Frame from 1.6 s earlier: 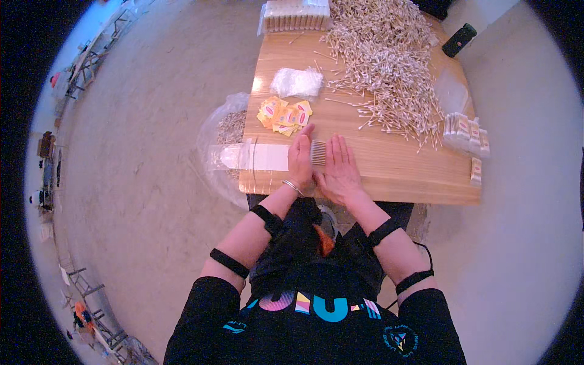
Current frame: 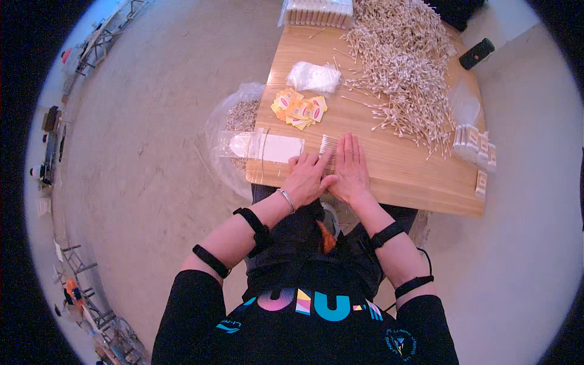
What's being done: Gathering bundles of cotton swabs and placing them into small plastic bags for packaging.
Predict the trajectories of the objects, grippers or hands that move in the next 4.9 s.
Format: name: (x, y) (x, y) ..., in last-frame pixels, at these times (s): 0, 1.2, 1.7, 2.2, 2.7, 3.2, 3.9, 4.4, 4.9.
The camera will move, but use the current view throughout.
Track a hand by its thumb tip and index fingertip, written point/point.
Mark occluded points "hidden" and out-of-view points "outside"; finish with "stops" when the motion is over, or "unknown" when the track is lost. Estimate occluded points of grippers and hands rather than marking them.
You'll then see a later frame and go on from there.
left hand: (334, 179)/(329, 151) (318, 154)/(321, 146) (324, 147)/(319, 145) (314, 217)/(317, 213) (319, 150)/(315, 147) (304, 141)/(300, 143) (317, 146)/(311, 146) (220, 187)/(218, 178) (248, 161)/(250, 153)

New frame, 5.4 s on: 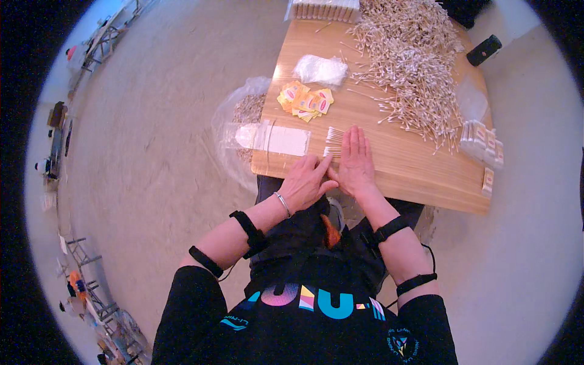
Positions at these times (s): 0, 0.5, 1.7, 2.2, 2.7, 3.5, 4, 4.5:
left hand: (335, 185)/(329, 157) (335, 185)/(330, 157) (338, 172)/(331, 143) (338, 169)/(331, 143) (338, 164)/(331, 135) (335, 160)/(330, 133) (332, 147)/(326, 131) (327, 129)/(327, 121)

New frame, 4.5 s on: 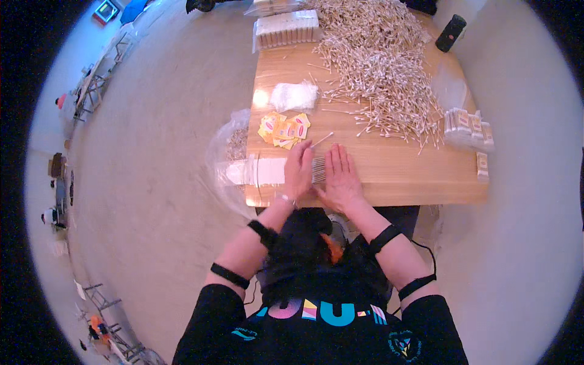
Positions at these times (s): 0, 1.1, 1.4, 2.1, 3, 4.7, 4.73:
bundle of cotton swabs: (319, 170) (283, 170) (269, 172) (254, 171) stops
left hand: (312, 152)/(311, 144) (272, 156)/(279, 147) (259, 177)/(254, 150) (250, 180)/(252, 158) (247, 164)/(249, 170) stops
right hand: (315, 185)/(330, 151) (282, 189)/(293, 158) (273, 188)/(287, 156) (255, 190)/(267, 158) (257, 177)/(261, 148) (258, 167)/(256, 157) (257, 167)/(255, 156)

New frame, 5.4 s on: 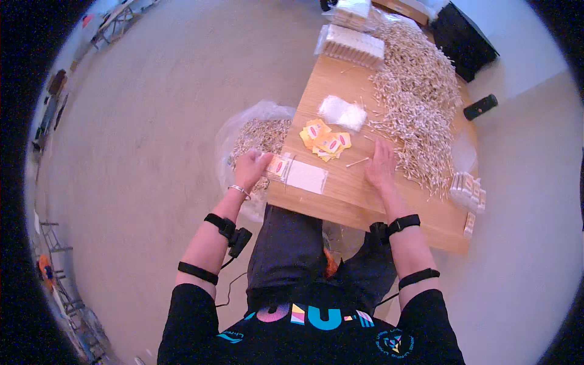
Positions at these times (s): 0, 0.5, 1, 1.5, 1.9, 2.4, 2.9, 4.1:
bundle of cotton swabs: hidden hidden hidden (396, 167) (388, 174) (367, 183) (370, 187) (362, 183)
single cotton swab: (358, 162) (357, 177) (369, 195) (370, 195) (370, 195) hidden hidden hidden
left hand: (272, 155)/(266, 158) (341, 184)/(351, 166) (356, 193)/(357, 189) (357, 194)/(359, 190) (358, 194)/(359, 190) (357, 193)/(362, 178) (358, 193)/(365, 175) (359, 191)/(359, 168)
right hand: (370, 157)/(378, 141) (357, 186)/(354, 178) (408, 182)/(415, 175) (384, 174)/(387, 161) (380, 175)/(384, 165) (375, 184)/(374, 174) (381, 179)/(379, 171) (372, 178)/(369, 173)

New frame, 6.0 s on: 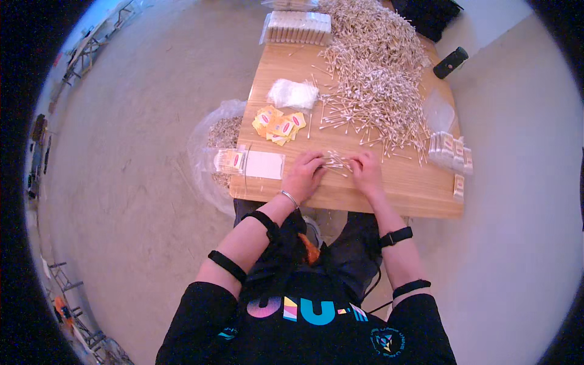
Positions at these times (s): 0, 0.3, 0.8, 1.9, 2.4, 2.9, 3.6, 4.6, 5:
bundle of cotton swabs: (336, 162) (334, 161) (336, 165) (315, 159) (313, 162) (324, 160) (315, 157) (313, 162) (318, 164)
left hand: (323, 170)/(322, 162) (322, 168)/(320, 163) (322, 172)/(320, 169) (303, 157)/(306, 142) (299, 153)/(302, 141) (298, 153)/(300, 141) (299, 150)/(302, 139) (295, 149)/(298, 139) (295, 147)/(298, 136)
right hand: (347, 164)/(349, 159) (343, 172)/(348, 162) (366, 168)/(367, 163) (312, 174)/(323, 147) (307, 179)/(322, 148) (327, 173)/(344, 150) (307, 179)/(327, 147) (318, 171)/(327, 150) (335, 154)/(337, 141)

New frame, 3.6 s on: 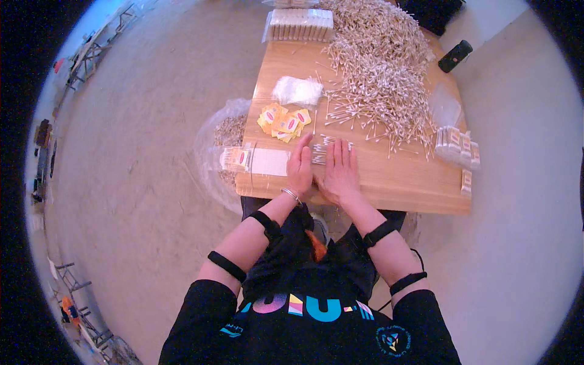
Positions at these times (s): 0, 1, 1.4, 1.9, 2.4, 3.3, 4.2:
left hand: (305, 147)/(308, 136) (301, 146)/(304, 136) (301, 144)/(304, 133) (297, 145)/(299, 134) (302, 145)/(307, 135) (303, 146)/(307, 137) (315, 196)/(313, 172)
right hand: (314, 176)/(333, 144) (324, 168)/(333, 147) (341, 151)/(343, 137) (326, 154)/(325, 141) (332, 151)/(328, 139) (313, 178)/(330, 149) (308, 188)/(326, 149)

